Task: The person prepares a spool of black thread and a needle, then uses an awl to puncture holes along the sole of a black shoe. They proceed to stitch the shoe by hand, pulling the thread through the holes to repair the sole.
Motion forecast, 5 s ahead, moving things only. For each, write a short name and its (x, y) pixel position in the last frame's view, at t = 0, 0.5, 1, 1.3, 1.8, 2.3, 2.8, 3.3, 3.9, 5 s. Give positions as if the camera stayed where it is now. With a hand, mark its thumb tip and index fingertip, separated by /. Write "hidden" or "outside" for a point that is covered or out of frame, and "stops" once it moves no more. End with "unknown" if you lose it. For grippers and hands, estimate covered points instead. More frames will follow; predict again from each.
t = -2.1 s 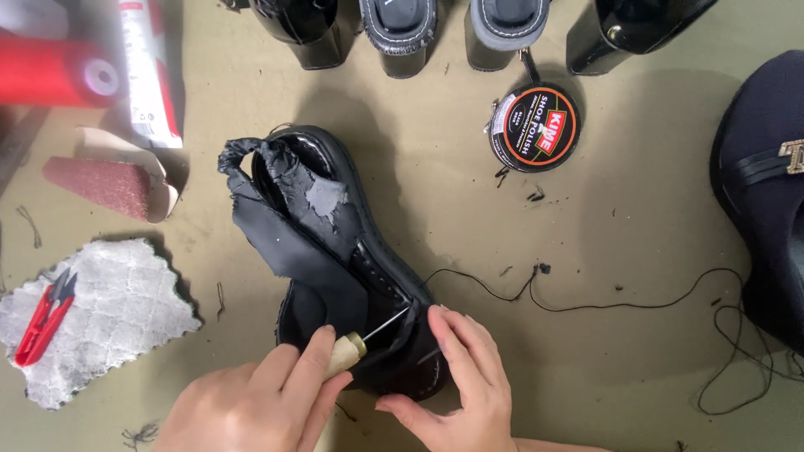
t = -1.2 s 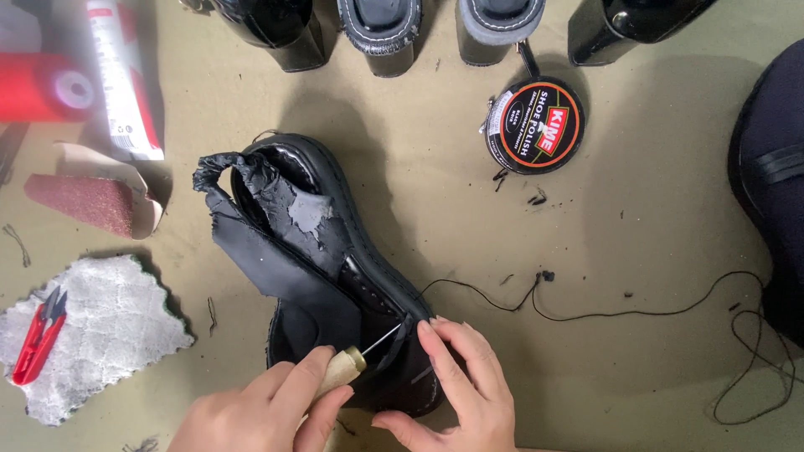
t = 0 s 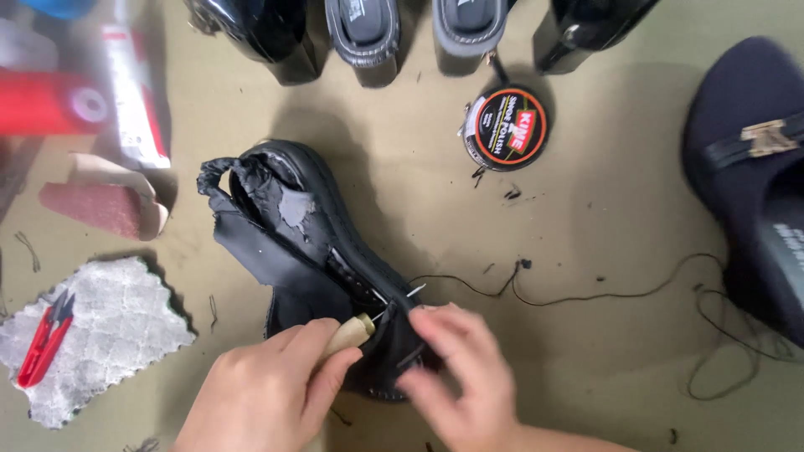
worn black sandal: (320, 270) (298, 280) (292, 298) (293, 296) (291, 298) (293, 296) (285, 299) (292, 294) (293, 284) (268, 299)
awl with wooden handle: (358, 328) (315, 340) (316, 356) (320, 355) (320, 356) (321, 357) (318, 361) (324, 356) (333, 350) (332, 357)
length of black thread: (601, 296) (543, 271) (566, 264) (506, 250) outside (360, 310) (356, 307) (362, 307) (369, 301) (531, 354)
left hand: (347, 355)/(327, 351) (297, 370)/(311, 351) (300, 394)/(311, 356) (301, 395)/(320, 359) (300, 398)/(318, 357) (302, 380)/(318, 377) (288, 372)/(317, 385) (308, 384)/(320, 381) (300, 364)/(353, 375) (295, 363)/(342, 394)
right hand: (406, 373)/(421, 317) (534, 279)/(538, 282) (604, 139)/(581, 214) unknown

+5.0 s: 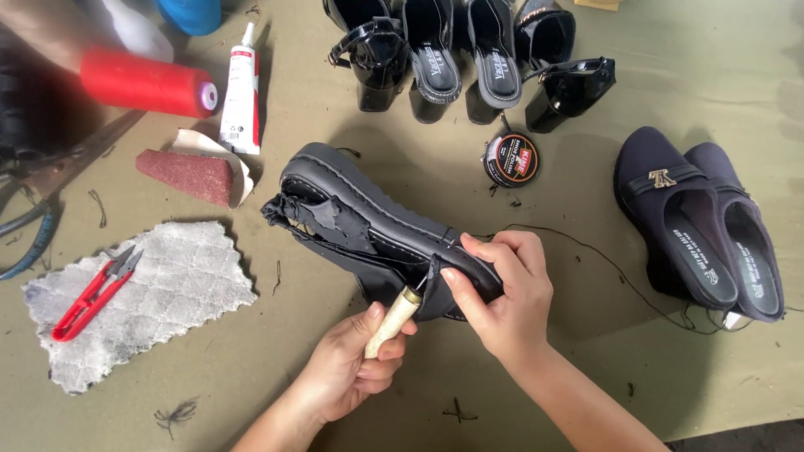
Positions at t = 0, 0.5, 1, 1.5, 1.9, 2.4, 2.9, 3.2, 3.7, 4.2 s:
awl with wooden handle: (407, 300) (405, 309) (390, 322) (372, 332) (377, 330) (397, 338) (391, 321) (391, 315) (380, 296) (367, 284)
length of black thread: (584, 245) (584, 245) (584, 245) (571, 245) (560, 238) (566, 242) (570, 239) (569, 236) (571, 233) (576, 227)
left hand: (378, 302)/(410, 332) (375, 314)/(408, 339) (358, 329)/(393, 354) (349, 349)/(358, 377) (353, 344)/(379, 363) (375, 353)/(391, 387) (372, 337)/(390, 361) (372, 330)/(390, 344) (362, 310)/(373, 310) (348, 295)/(351, 289)
right hand: (451, 265)/(466, 242) (455, 264)/(466, 245) (442, 269)/(454, 250) (453, 262)/(460, 245) (464, 268)/(488, 245) (466, 288)/(500, 254) stops

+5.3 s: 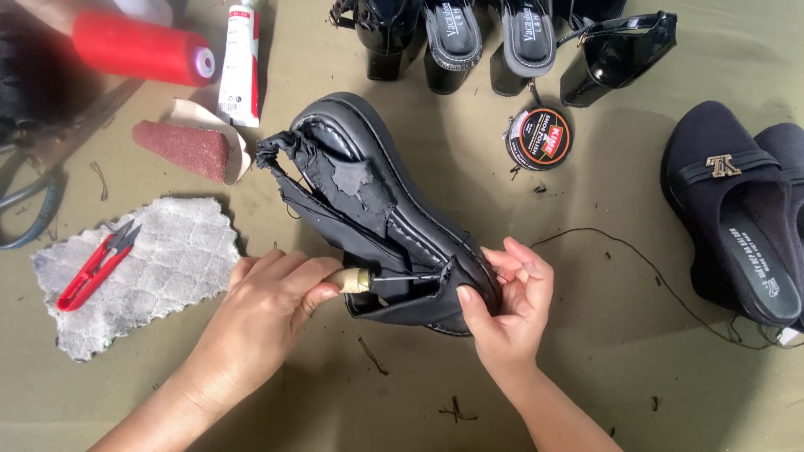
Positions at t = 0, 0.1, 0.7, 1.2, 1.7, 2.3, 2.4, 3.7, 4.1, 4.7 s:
worn black sandal: (378, 218) (378, 219) (382, 222) (376, 228) (377, 283) (387, 272) (387, 274) (401, 281) (405, 283) (398, 282)
awl with wooden handle: (356, 280) (357, 283) (61, 342) (126, 255) (378, 182) (394, 178) (391, 183) (394, 200) (392, 198) (387, 194)
length of black thread: (588, 229) (589, 229) (292, 267) (298, 288) (455, 292) (466, 261) (462, 264) (513, 263) (531, 227) (571, 268)
left hand: (333, 293)/(339, 275) (334, 296)/(340, 279) (111, 335)/(113, 321) (174, 231)/(165, 187) (362, 197)/(351, 211) (378, 203)/(365, 196) (377, 206)/(363, 199) (383, 217)/(371, 214) (383, 216)/(371, 211) (370, 210)/(356, 225)
right hand: (466, 291)/(510, 249) (466, 291)/(510, 249) (466, 290)/(509, 250) (454, 301)/(495, 257) (463, 296)/(452, 276) (506, 244)/(497, 258) (499, 247)/(490, 260) (572, 218)/(568, 228) (568, 207)/(572, 210) outside/(791, 194)

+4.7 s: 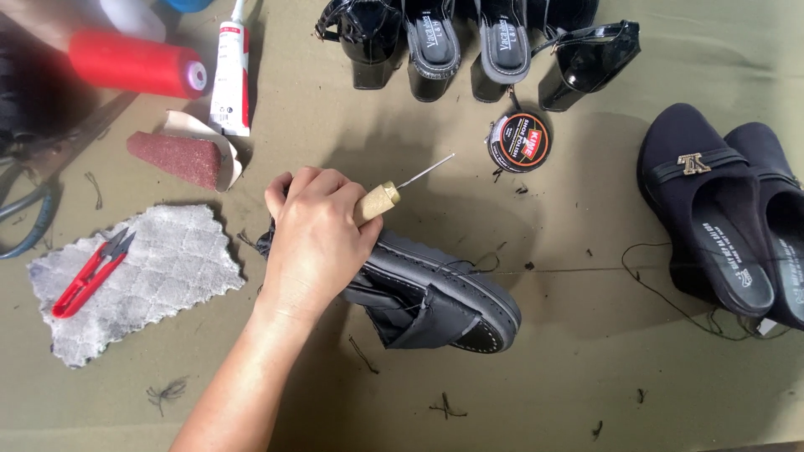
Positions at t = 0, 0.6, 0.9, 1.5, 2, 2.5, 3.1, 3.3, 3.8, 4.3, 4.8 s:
worn black sandal: (394, 281) (395, 278) (397, 278) (399, 281) (396, 279) (398, 279) (398, 278) (399, 279) (398, 275) (387, 257) (384, 264)
awl with wooden handle: (382, 197) (382, 197) (384, 195) (386, 197) (384, 195) (387, 196) (384, 195) (385, 195) (385, 189) (385, 322) (348, 370)
length of black thread: (565, 270) (478, 262) (452, 258) (467, 252) (478, 255) (472, 261) (536, 292) (609, 306) (593, 249) stops
left hand: (367, 213)/(354, 227) (368, 214)/(358, 222) (368, 213)/(356, 223) (375, 216)/(363, 211) (375, 217)/(364, 212) (375, 215)/(361, 216) (368, 213)/(354, 224) (367, 212)/(353, 225) (368, 208)/(358, 221) (402, 314)/(397, 291) (405, 366)/(398, 376)
right hand: (790, 205)/(773, 192) (508, 271)/(491, 266) (475, 265)/(461, 255) (476, 246)/(472, 251) (492, 257)/(502, 255) (484, 259)/(504, 254) (552, 290)/(567, 305) (705, 318)/(712, 338) (495, 318)/(513, 235) (439, 308)/(455, 248) (444, 317)/(461, 254)

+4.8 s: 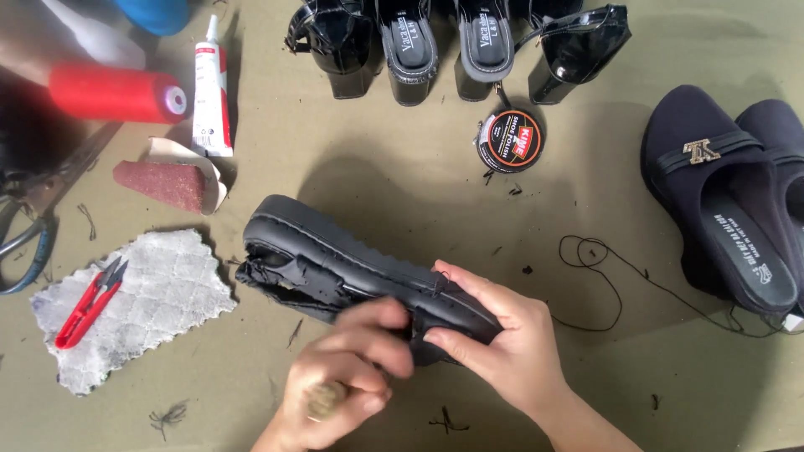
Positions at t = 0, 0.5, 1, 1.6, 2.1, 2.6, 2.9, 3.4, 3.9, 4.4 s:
worn black sandal: (368, 279) (377, 266) (374, 269) (388, 247) (398, 239) (386, 256) (387, 256) (388, 250) (361, 258) (359, 261)
awl with wooden handle: (323, 399) (319, 330) (319, 337) (340, 330) (256, 290) (31, 287) (178, 336) (423, 418) (440, 418) (307, 338)
length of black thread: (585, 252) (583, 238) (581, 237) (582, 245) (585, 247) (301, 269) (294, 250) (499, 246) stops
left hand: (382, 393)/(378, 402) (369, 345)/(352, 359) (369, 352)/(345, 358) (376, 329)/(363, 340) (301, 305)/(300, 328) (88, 262)/(119, 266) (238, 281)/(243, 237) (405, 382)/(438, 350) (414, 368)/(450, 349) (348, 316)/(348, 286)
right hand: (429, 334)/(444, 267) (447, 312)/(456, 253) (442, 321)/(455, 263) (444, 308)/(474, 257) (457, 304)/(485, 253) (473, 274)/(460, 249) (501, 298)/(477, 260) (522, 326)/(536, 255) (454, 321)/(450, 258) (446, 305)/(428, 303)

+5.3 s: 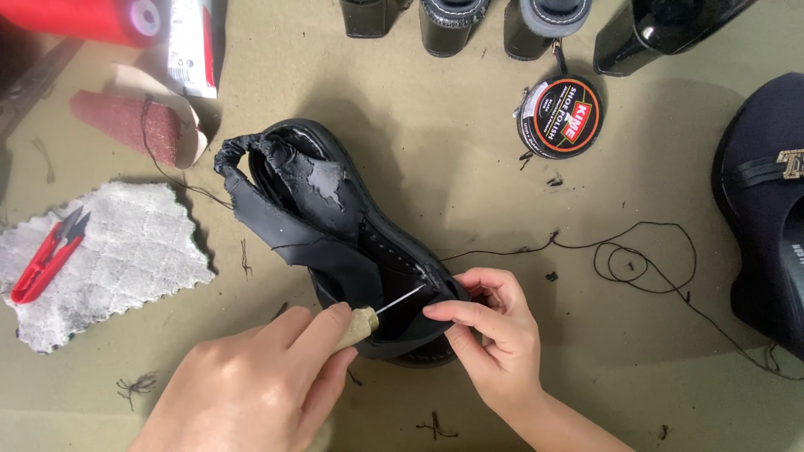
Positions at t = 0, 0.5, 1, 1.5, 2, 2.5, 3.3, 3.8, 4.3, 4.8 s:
worn black sandal: (339, 245) (341, 247) (338, 245) (332, 245) (326, 244) (322, 245) (325, 243) (346, 205) (345, 196) (353, 192)
awl with wooden handle: (361, 323) (360, 333) (350, 346) (349, 351) (347, 352) (359, 343) (379, 323) (371, 305) (330, 286) (329, 284)
length of black thread: (528, 250) (528, 250) (528, 250) (528, 250) (528, 250) (528, 250) (528, 250) (528, 250) (528, 250) (514, 216)
left hand: (337, 348)/(337, 328) (338, 353)/(315, 353) (334, 371)/(319, 345) (337, 376)/(321, 336) (333, 378)/(320, 336) (350, 366)/(333, 329) (368, 344)/(351, 331) (360, 335)/(360, 286) (321, 307)/(333, 278) (324, 305)/(329, 280)
right hand: (454, 316)/(430, 313) (422, 353)/(431, 321) (403, 375)/(418, 342) (401, 368)/(418, 341) (399, 371)/(414, 342) (398, 372)/(414, 343) (405, 372)/(412, 351) (431, 347)/(470, 276) (468, 270)/(489, 209) (545, 234)/(550, 243)

